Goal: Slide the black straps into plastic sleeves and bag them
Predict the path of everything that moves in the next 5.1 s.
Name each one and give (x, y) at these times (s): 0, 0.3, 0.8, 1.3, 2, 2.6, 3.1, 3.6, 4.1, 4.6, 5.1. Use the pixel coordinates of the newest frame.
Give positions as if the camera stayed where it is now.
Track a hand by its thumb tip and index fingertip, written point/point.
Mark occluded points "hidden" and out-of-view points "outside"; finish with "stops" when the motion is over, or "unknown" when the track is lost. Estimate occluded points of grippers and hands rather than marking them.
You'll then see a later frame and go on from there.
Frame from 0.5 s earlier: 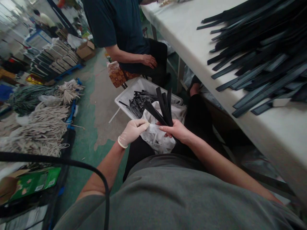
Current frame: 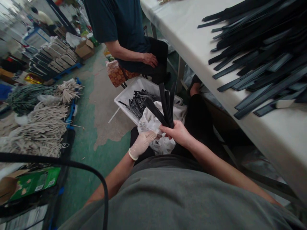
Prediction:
bunch of black straps: (165, 110) (164, 113) (171, 125) (168, 127) (155, 127) (154, 125) (147, 128) (142, 134) (149, 133) (152, 130) (146, 130)
black strap: hidden hidden (153, 130) (151, 131) (149, 131) (146, 130) (141, 133) (137, 143) (147, 145) (151, 143) (152, 142)
clear plastic sleeve: (157, 134) (151, 128) (138, 121) (138, 123) (133, 119) (134, 123) (130, 132) (91, 144) (125, 143) (130, 140) (136, 140)
left hand: (156, 131)/(159, 136) (150, 123)/(152, 123) (133, 114)/(137, 118) (135, 114)/(139, 120) (135, 118)/(136, 117) (151, 131)/(151, 132) (136, 135)/(139, 134) (126, 148)/(126, 147) (137, 141)/(136, 144) (143, 141)/(142, 143) (149, 140)/(149, 142)
right hand: (159, 128)/(162, 129) (161, 127)/(161, 134) (168, 143)/(175, 158) (166, 146)/(174, 157) (161, 143)/(163, 144) (157, 139)/(157, 138) (154, 143)/(157, 146) (150, 150)/(155, 152) (154, 145)/(159, 148) (158, 142)/(162, 146) (156, 142)/(159, 145)

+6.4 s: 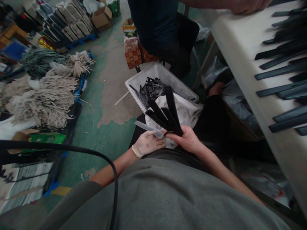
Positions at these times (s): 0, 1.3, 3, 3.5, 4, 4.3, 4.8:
bunch of black straps: (167, 115) (171, 99) (220, 105) (180, 98) (205, 72) (169, 106) (181, 103)
black strap: (160, 134) (170, 135) hidden hidden hidden hidden hidden
clear plastic sleeve: (149, 128) (168, 141) hidden hidden hidden hidden hidden
clear plastic sleeve: hidden hidden hidden (169, 121) (170, 111) (168, 125) (174, 125)
left hand: (156, 131)/(162, 132) (176, 129)/(175, 136) unknown
right hand: (166, 135)/(166, 136) (173, 119)/(172, 119) (204, 117)/(196, 120) (173, 118)/(171, 118) (185, 106)/(180, 101) (177, 127)/(169, 123) (174, 119)/(174, 116)

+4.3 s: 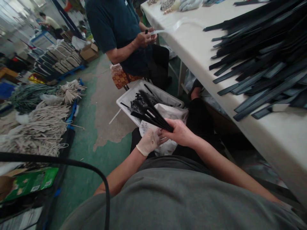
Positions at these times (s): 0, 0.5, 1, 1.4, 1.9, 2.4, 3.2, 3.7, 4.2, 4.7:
bunch of black straps: (153, 116) (165, 112) (173, 96) (174, 101) (176, 108) (163, 127) (154, 133) (149, 132) (144, 132) (148, 130)
black strap: hidden hidden hidden hidden (159, 116) (156, 143) (151, 141) (146, 139) (142, 138) (140, 139)
clear plastic sleeve: (157, 133) (163, 132) (164, 132) (159, 133) (77, 116) (132, 140) (133, 139) (134, 135) (132, 137) (114, 132)
left hand: (158, 125)/(163, 128) (168, 134)/(170, 135) (165, 142)/(166, 141) (159, 139)/(160, 143) (50, 115)/(62, 113) (136, 137)/(138, 136) (140, 136)/(143, 137) (144, 136)/(148, 138) (141, 137)/(145, 137) (123, 136)/(125, 132)
right hand: (164, 133)/(156, 131) (162, 127)/(162, 124) (167, 116)/(167, 111) (167, 114)/(167, 113) (169, 122)/(170, 127) (165, 145)/(167, 145) (160, 142)/(162, 144) (156, 141)/(154, 138) (151, 139)/(149, 135) (152, 141)/(150, 137)

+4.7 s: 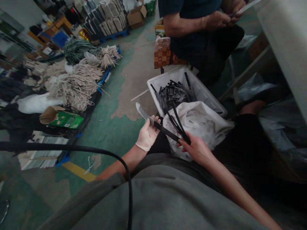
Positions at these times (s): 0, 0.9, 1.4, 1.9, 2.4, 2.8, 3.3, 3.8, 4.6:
bunch of black straps: (178, 127) (180, 131) (182, 129) (175, 128) (184, 129) (189, 143) (200, 125) (240, 126) (249, 138)
black strap: (166, 132) (172, 137) (170, 132) (170, 132) (178, 136) (176, 137) (178, 141) (176, 159) (169, 156)
clear plastic sleeve: (143, 112) (155, 124) (149, 122) (159, 126) (164, 126) (161, 126) (173, 137) (174, 157) (166, 150)
left hand: (150, 120)/(153, 118) (162, 128)/(166, 128) (164, 128)/(168, 129) (174, 132)/(178, 136) (175, 132)/(179, 134) (167, 128)/(172, 129) (169, 130)/(177, 135) (165, 127)/(163, 140) (151, 108)/(155, 108)
right hand: (179, 140)/(177, 134) (182, 143)/(179, 134) (183, 140)/(181, 132) (183, 140)/(180, 132) (186, 140)/(182, 134) (195, 150)/(187, 144) (194, 142)/(197, 146) (215, 155)/(207, 156) (227, 175)/(211, 174)

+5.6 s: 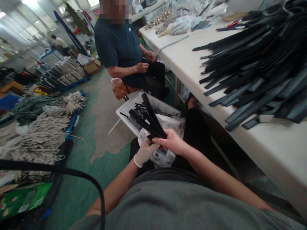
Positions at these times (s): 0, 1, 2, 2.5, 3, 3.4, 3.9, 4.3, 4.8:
bunch of black straps: (150, 119) (151, 127) (184, 91) (182, 115) (181, 118) (163, 127) (158, 119) (157, 118) (162, 114)
black strap: (158, 148) (160, 148) (136, 99) hidden hidden hidden hidden hidden hidden
clear plastic sleeve: (163, 157) (159, 154) (146, 106) hidden hidden hidden hidden hidden hidden
clear plastic sleeve: hidden hidden hidden hidden (151, 126) (159, 164) (155, 142) (156, 154) (162, 147)
left hand: (159, 141)/(161, 141) (157, 139)/(159, 141) (134, 91)/(131, 92) (157, 135)/(157, 133) (147, 133)/(148, 132) (154, 151)/(157, 152) (153, 134)/(159, 135) (162, 142)/(162, 140) (166, 156)/(166, 156)
right hand: (153, 140)/(152, 140) (154, 141)/(153, 141) (180, 105)/(181, 101) (175, 127)/(174, 125) (172, 129)/(171, 129) (155, 140)/(159, 146) (157, 136)/(157, 136) (158, 134)/(158, 134) (160, 129)/(160, 130)

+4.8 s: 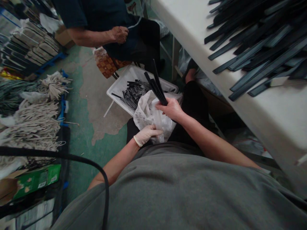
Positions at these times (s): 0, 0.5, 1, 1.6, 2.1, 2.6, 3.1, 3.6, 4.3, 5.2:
bunch of black straps: (158, 88) (159, 88) (161, 89) (158, 105) (150, 116) (150, 117) stops
black strap: hidden hidden hidden (149, 115) (145, 130) (145, 130) (146, 127) stops
clear plastic sleeve: (159, 124) (159, 123) (156, 124) (89, 123) (124, 129) (124, 128) (126, 130) stops
left hand: (164, 132)/(163, 132) (165, 137)/(162, 141) (157, 131)/(157, 133) (94, 118)/(95, 118) (130, 123)/(132, 125) (133, 124)/(135, 126) stops
right hand: (156, 106)/(156, 107) (157, 105)/(158, 106) (157, 103)/(158, 106) (156, 120)/(157, 123) (151, 133)/(155, 134) (152, 132)/(156, 133) (152, 130)/(156, 132) stops

